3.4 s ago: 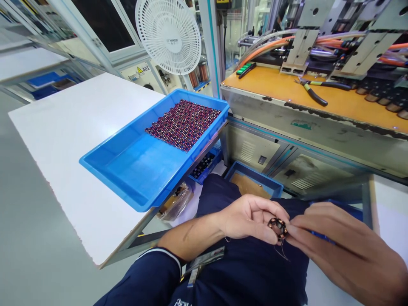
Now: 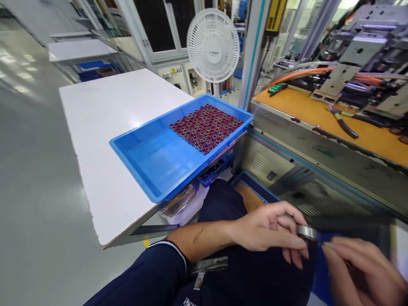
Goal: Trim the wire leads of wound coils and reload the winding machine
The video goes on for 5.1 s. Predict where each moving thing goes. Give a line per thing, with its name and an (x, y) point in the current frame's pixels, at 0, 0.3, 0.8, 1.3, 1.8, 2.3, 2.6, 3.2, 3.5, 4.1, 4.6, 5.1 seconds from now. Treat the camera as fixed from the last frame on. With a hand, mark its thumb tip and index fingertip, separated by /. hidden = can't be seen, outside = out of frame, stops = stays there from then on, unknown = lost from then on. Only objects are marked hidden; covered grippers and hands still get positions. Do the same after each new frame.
copper-wound stator coil: (307, 232) (312, 241) (314, 226) (312, 224) (319, 226) (308, 227) (309, 229) (313, 224) (300, 208) (276, 184) (271, 182) (287, 199)
green and black cutting pliers: (343, 119) (343, 119) (343, 119) (343, 119) (343, 119) (343, 119) (343, 119) (343, 119) (343, 119) (343, 114) (355, 135) (307, 234)
left hand: (303, 251)/(306, 231) (301, 241)/(293, 219) (319, 248)/(300, 225) (314, 246)/(314, 228) (313, 251)/(308, 205) (320, 245)/(319, 223) (315, 242)/(321, 227) (313, 240)/(319, 234) (304, 220)/(307, 216) (282, 196)/(282, 190) (279, 192)/(277, 186) (294, 208)/(292, 200)

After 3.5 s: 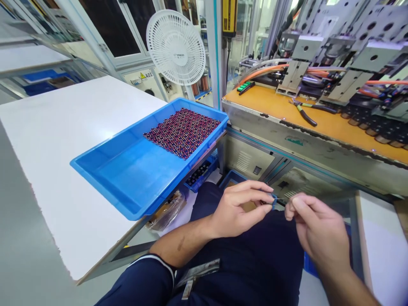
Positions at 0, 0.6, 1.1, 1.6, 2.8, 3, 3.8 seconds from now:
copper-wound stator coil: (269, 199) (245, 181) (241, 179) (257, 192) (256, 195) (258, 195) (258, 198)
green and black cutting pliers: (305, 110) (302, 106) (315, 123) (281, 221) (279, 224) (283, 222) (284, 229)
left hand: (273, 209)/(275, 204) (251, 191)/(252, 185) (248, 187)/(247, 181) (263, 200)/(261, 193) (264, 204)/(262, 198) (263, 207)/(260, 201) (259, 207)/(253, 200)
right hand: (295, 199)/(293, 206) (289, 112)/(303, 113) (306, 143)/(314, 128) (283, 247)/(278, 213) (281, 248)/(274, 217) (287, 247)/(279, 215) (294, 265)/(277, 222)

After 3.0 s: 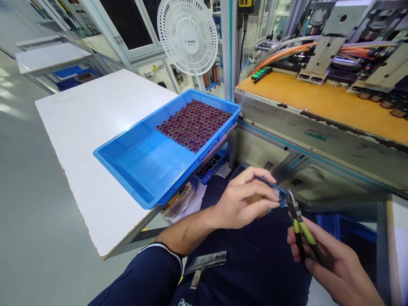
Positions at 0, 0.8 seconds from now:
right hand: (302, 252)/(295, 217) (310, 272)/(293, 225)

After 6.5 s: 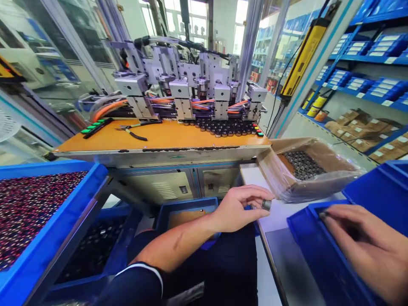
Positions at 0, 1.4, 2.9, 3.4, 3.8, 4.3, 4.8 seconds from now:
gray metal stator core: (266, 205) (289, 246) (271, 231) (269, 218) (279, 226) (293, 237) (291, 239)
black plastic end cap: (323, 216) (295, 249) (269, 227) (266, 217) (275, 225) (288, 235) (287, 236)
black plastic end cap: hidden hidden hidden hidden (311, 235) (299, 240) (297, 242)
left hand: (275, 218)/(275, 203) (301, 276)/(292, 236) (286, 250)/(279, 225) (281, 240)/(279, 215) unknown
right hand: (331, 221)/(329, 217) (300, 255)/(296, 246) unknown

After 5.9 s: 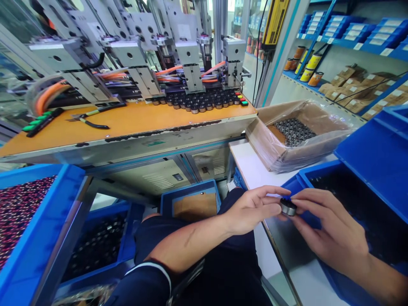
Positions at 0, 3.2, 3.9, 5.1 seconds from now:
gray metal stator core: hidden (269, 155) (269, 200) (277, 199)
left hand: (283, 209)/(292, 195) (273, 163)/(277, 149) (278, 220)/(281, 194) (287, 222)/(282, 191)
right hand: (294, 211)/(293, 206) (318, 190)/(317, 189) (294, 205)/(292, 204) (286, 204)/(283, 196)

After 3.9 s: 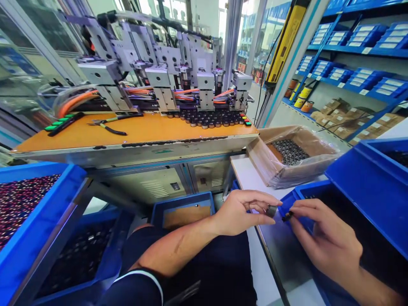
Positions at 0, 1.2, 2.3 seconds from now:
gray metal stator core: (272, 211) (278, 210) (281, 213)
left hand: (280, 229)/(281, 206) (287, 230)/(281, 204) (292, 234)/(284, 207)
right hand: (292, 216)/(291, 215) (286, 216)/(284, 207) (289, 221)/(289, 211)

